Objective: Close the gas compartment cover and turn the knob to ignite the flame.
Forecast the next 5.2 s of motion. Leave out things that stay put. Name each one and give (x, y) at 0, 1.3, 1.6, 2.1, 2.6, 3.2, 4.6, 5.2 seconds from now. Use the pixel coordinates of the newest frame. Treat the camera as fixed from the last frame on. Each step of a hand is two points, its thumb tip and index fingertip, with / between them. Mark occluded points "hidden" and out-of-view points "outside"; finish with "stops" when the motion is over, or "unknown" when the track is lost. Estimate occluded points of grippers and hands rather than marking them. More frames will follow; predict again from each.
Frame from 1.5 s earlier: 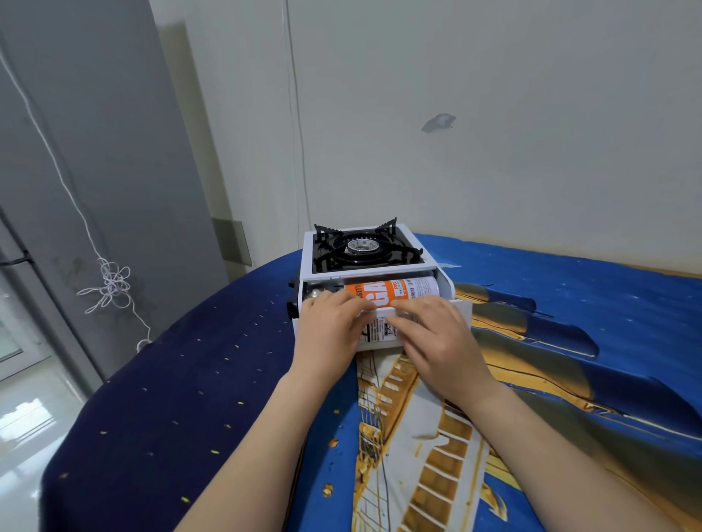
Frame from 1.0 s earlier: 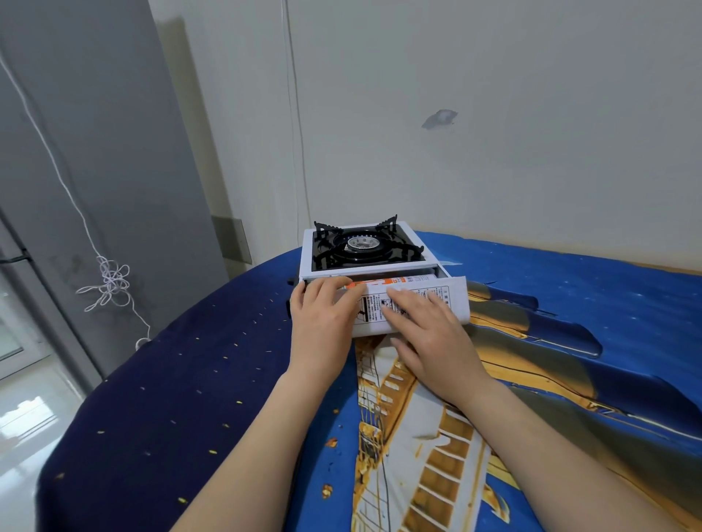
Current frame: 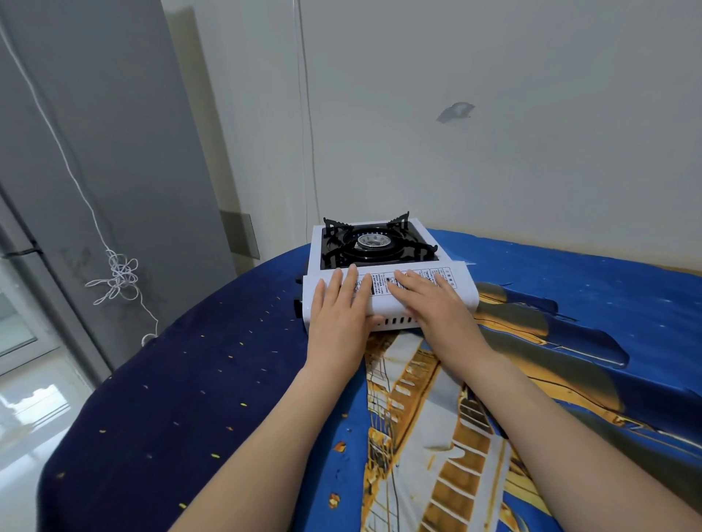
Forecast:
white portable gas stove: (382, 271) (382, 271) (381, 270) (380, 271) (381, 272) (381, 271) (398, 273) (413, 274)
left hand: (376, 311)/(365, 270) (367, 300)/(349, 268) (363, 302)/(290, 269) (349, 303)/(299, 284) (345, 303)/(291, 282) (346, 302)/(294, 281) (373, 292)/(322, 290) (396, 304)/(398, 311)
right hand: (417, 308)/(391, 279) (406, 300)/(408, 276) (412, 299)/(471, 258) (425, 298)/(447, 280) (426, 299)/(448, 284) (425, 298)/(448, 284) (399, 302)/(441, 307) (453, 290)/(468, 286)

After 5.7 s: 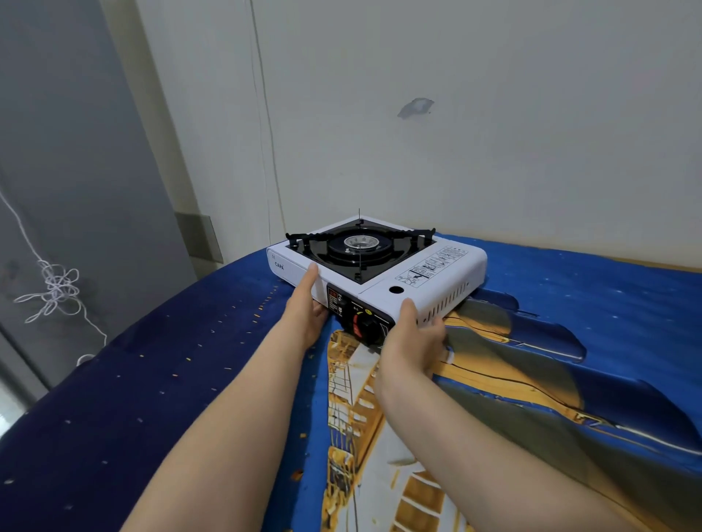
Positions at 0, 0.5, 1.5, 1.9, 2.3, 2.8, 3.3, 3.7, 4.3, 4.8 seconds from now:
white portable gas stove: (374, 273) (362, 273) (324, 276) stops
left hand: (322, 265)/(329, 283) (332, 273)/(323, 287) (326, 284)/(311, 312) (332, 287)/(325, 304) (332, 296)/(325, 305) (315, 303)/(313, 316) (332, 306)/(331, 289) (334, 311)/(336, 290) (334, 316)/(336, 292) (333, 319)/(337, 293)
right hand: (410, 302)/(433, 312) (419, 295)/(431, 298) (412, 279)/(405, 280) (421, 275)/(420, 288) (417, 283)/(417, 285) (421, 283)/(428, 262) (394, 317)/(386, 297) (391, 321)/(381, 304) (394, 334)/(381, 321) (395, 337)/(383, 328)

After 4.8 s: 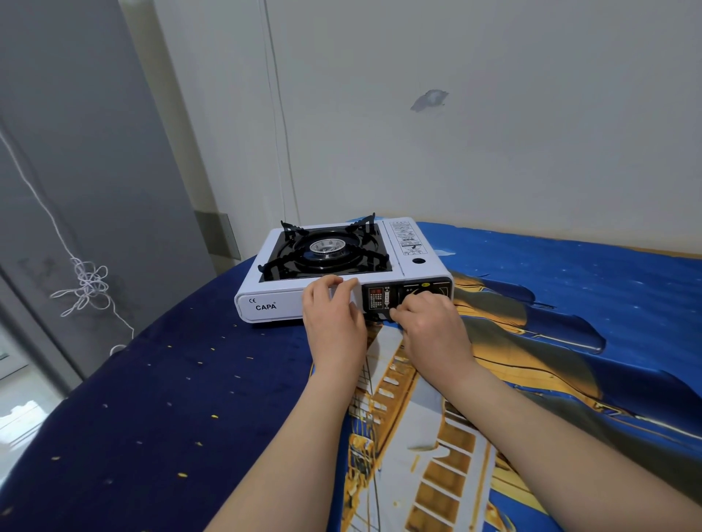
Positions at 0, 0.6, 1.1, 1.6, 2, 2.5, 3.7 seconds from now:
right hand: (410, 328)/(398, 318) (411, 328)/(400, 325) (409, 329)/(400, 330) (422, 304)/(447, 294) (421, 307)/(434, 297) (429, 309)/(434, 302) (437, 317)/(421, 312)

